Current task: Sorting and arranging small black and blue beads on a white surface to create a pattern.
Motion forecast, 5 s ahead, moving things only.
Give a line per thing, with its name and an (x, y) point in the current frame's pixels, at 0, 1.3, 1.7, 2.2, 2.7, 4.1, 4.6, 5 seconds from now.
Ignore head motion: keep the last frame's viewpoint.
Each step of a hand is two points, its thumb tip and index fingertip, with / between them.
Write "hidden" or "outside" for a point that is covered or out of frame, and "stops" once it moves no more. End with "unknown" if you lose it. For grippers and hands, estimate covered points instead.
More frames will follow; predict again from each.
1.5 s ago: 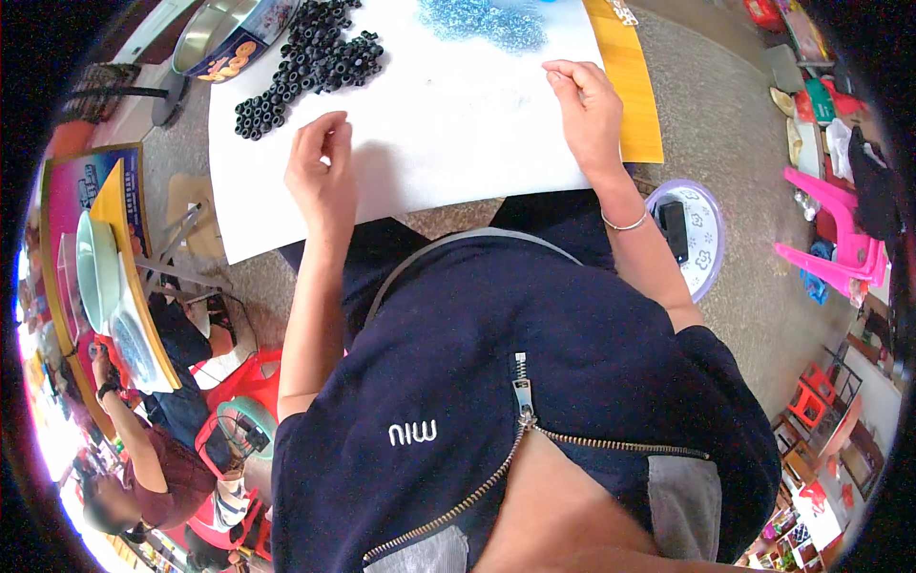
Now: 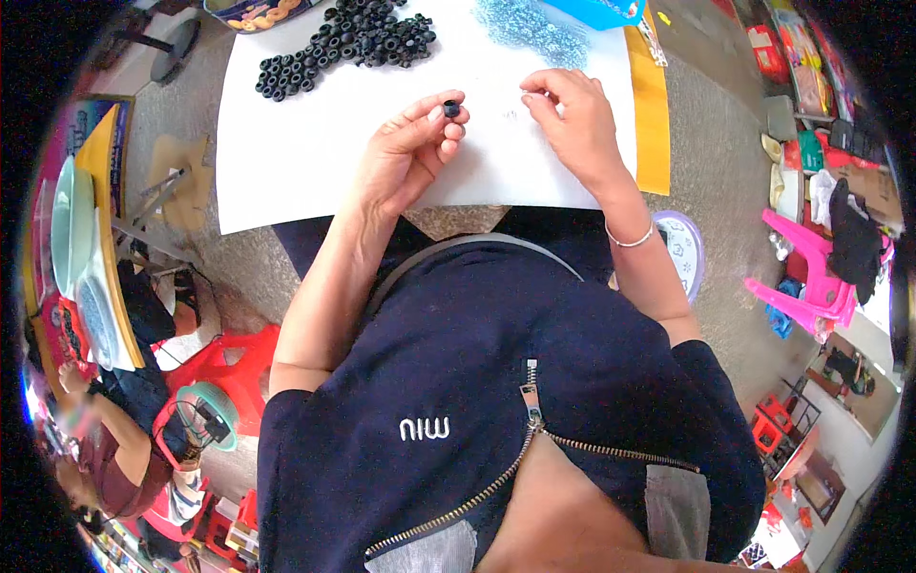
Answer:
black ring bead: (451, 109) (464, 114) (445, 107) (440, 53) (462, 55) hidden (449, 78) (411, 52)
small black insert: hidden hidden (432, 51) (462, 42) (480, 50) hidden hidden hidden
left hand: (437, 110)/(461, 96) (451, 115)/(470, 102) (428, 106)/(444, 94) (426, 56)/(438, 42) (447, 57)/(459, 45) (455, 85)/(468, 83) (437, 72)/(461, 71) (400, 43)/(424, 42)
right hand: (528, 99)/(525, 92) (440, 59)/(447, 56) (442, 55)/(441, 52) (477, 49)/(458, 36) (496, 60)/(479, 41) (476, 97)/(463, 75) (479, 94)/(471, 71) (482, 96)/(472, 81)

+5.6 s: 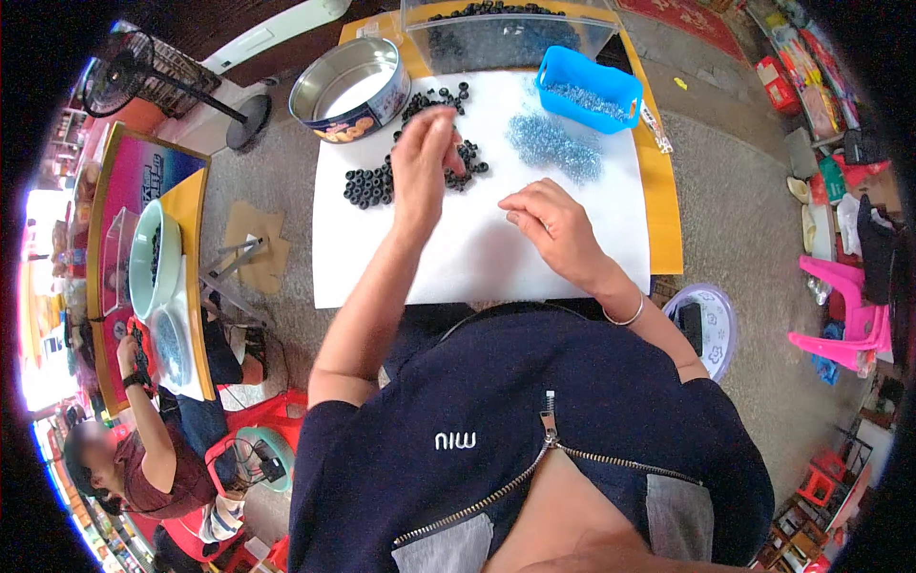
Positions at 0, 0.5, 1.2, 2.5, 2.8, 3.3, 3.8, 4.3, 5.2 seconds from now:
black ring bead: hidden hidden hidden (478, 217) (478, 218) (466, 238) (451, 221) (458, 223) (470, 214)
left hand: (444, 115)/(457, 112) (459, 43)/(453, 38) (470, 149)/(469, 138) (469, 213)/(481, 212) (466, 215)/(477, 215) (455, 230)/(466, 234) (437, 219)/(453, 213) (447, 220)/(460, 214) (455, 213)/(468, 208)
right hand: (517, 216)/(509, 206) (536, 227)/(532, 220) (556, 200)/(554, 193) (486, 215)/(488, 210) (484, 224)/(491, 220) (482, 243)/(484, 236) (499, 217)/(500, 208) (513, 194)/(514, 187) (490, 220)/(484, 210)

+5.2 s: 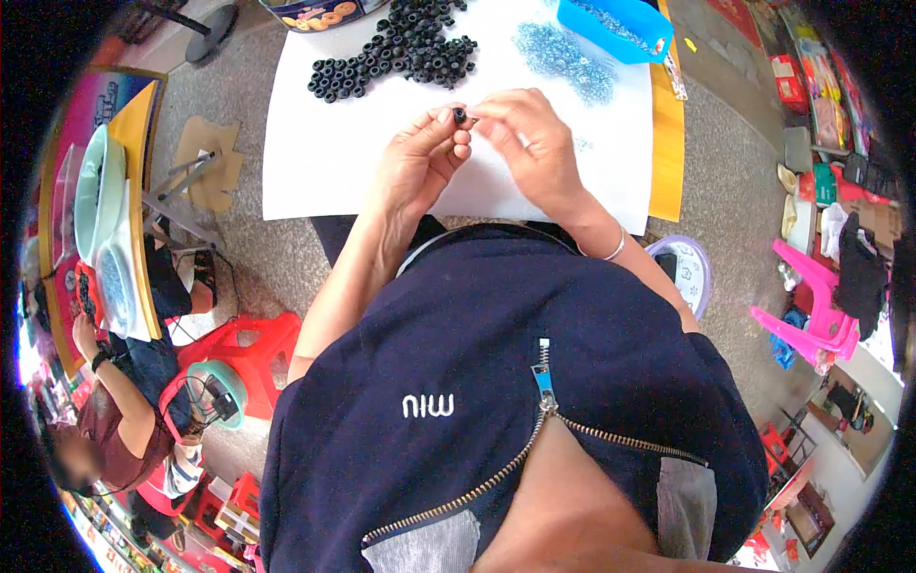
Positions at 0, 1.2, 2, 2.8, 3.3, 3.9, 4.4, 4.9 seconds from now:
black ring bead: (459, 115) (460, 123) (472, 135) (465, 129) (461, 126) hidden hidden hidden
left hand: (442, 111)/(458, 108) (449, 122)/(463, 118) (468, 137)/(474, 131) (466, 144)/(481, 146) (453, 122)/(471, 117) outside (446, 49)/(446, 43) (416, 86)/(415, 75)
right hand: (487, 122)/(481, 110) (478, 127)/(474, 115) (487, 141)/(485, 132) (480, 156)/(479, 144) (491, 140)/(488, 131) (496, 149)/(492, 141) (487, 158)/(481, 151) (510, 153)/(507, 145)

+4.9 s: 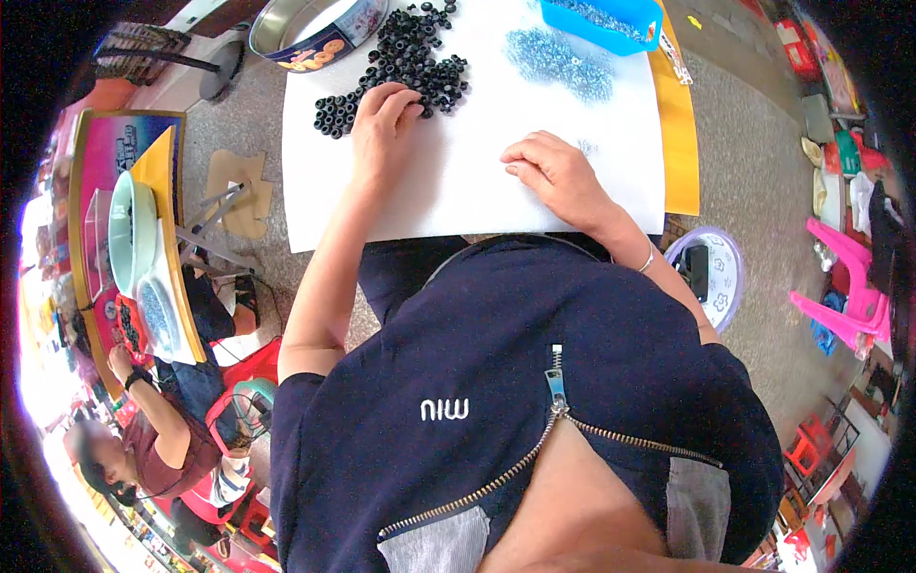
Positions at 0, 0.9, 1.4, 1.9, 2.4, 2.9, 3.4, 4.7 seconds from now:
black ring bead: hidden (408, 106) (444, 131) (446, 135) (455, 144) (445, 150) (446, 139) hidden
left hand: (418, 111)/(415, 99) (406, 115)/(403, 102) (426, 135)/(446, 118) (434, 141)/(446, 124) (445, 147)/(457, 136) (434, 155)/(447, 142) (436, 144)/(447, 131) (473, 150)/(489, 144)
right hand: (515, 167)/(511, 159) (543, 104)/(546, 96) (519, 106)/(517, 99) (488, 129)/(479, 118) (469, 139)/(461, 134) (482, 94)/(476, 81) (476, 93)/(474, 87) (483, 163)/(488, 152)

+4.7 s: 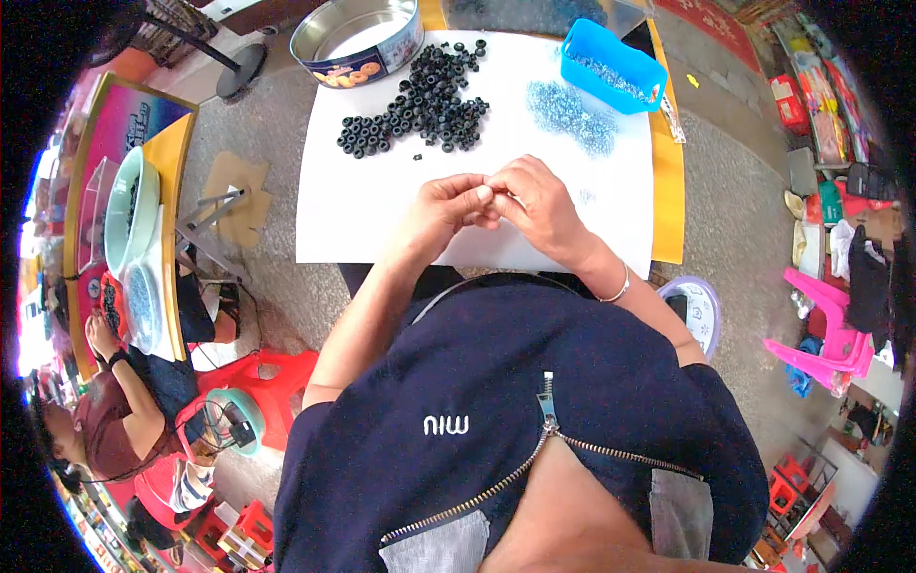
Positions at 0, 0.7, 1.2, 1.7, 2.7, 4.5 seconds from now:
black ring bead: hidden hidden hidden hidden (438, 145) (490, 177)
left hand: (485, 189)/(499, 185) (428, 145)/(450, 142) (448, 56)/(463, 58) outside (440, 151)/(443, 136) (476, 180)/(490, 170)
right hand: (494, 201)/(500, 191) (508, 200)/(510, 194) (519, 199)/(521, 195) (528, 207)/(526, 200) (580, 192)/(583, 184) (514, 183)/(512, 175)

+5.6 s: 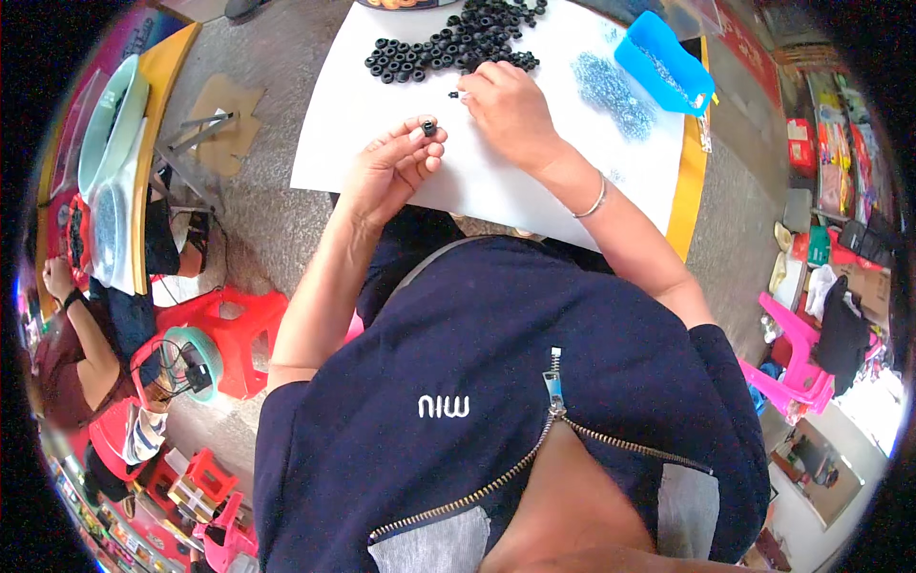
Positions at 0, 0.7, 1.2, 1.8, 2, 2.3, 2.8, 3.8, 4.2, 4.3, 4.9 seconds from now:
black ring bead: (429, 127) (484, 115) (529, 122) (547, 128) (549, 123) (557, 136) (546, 136) hidden hidden hidden hidden
small black insert: (454, 95) (500, 117) (551, 126) hidden hidden hidden hidden hidden hidden hidden hidden
left hand: (418, 131)/(434, 121) (470, 116)/(484, 108) (515, 122)/(528, 112) (535, 125)/(544, 122) (542, 125)/(550, 123) (548, 133)/(556, 130) (536, 136)/(546, 131) (526, 149)/(535, 164) (523, 130)/(530, 138) (527, 94)/(534, 97) outside
right hand: (471, 100)/(468, 90) (513, 122)/(513, 113) (558, 130)/(562, 125) (558, 138)/(560, 127) (565, 135)/(565, 128) (570, 142)/(573, 138) (564, 149)/(567, 140) (544, 170)/(549, 162) (553, 162)/(555, 152) (559, 162)/(562, 153) (563, 181)/(562, 173)

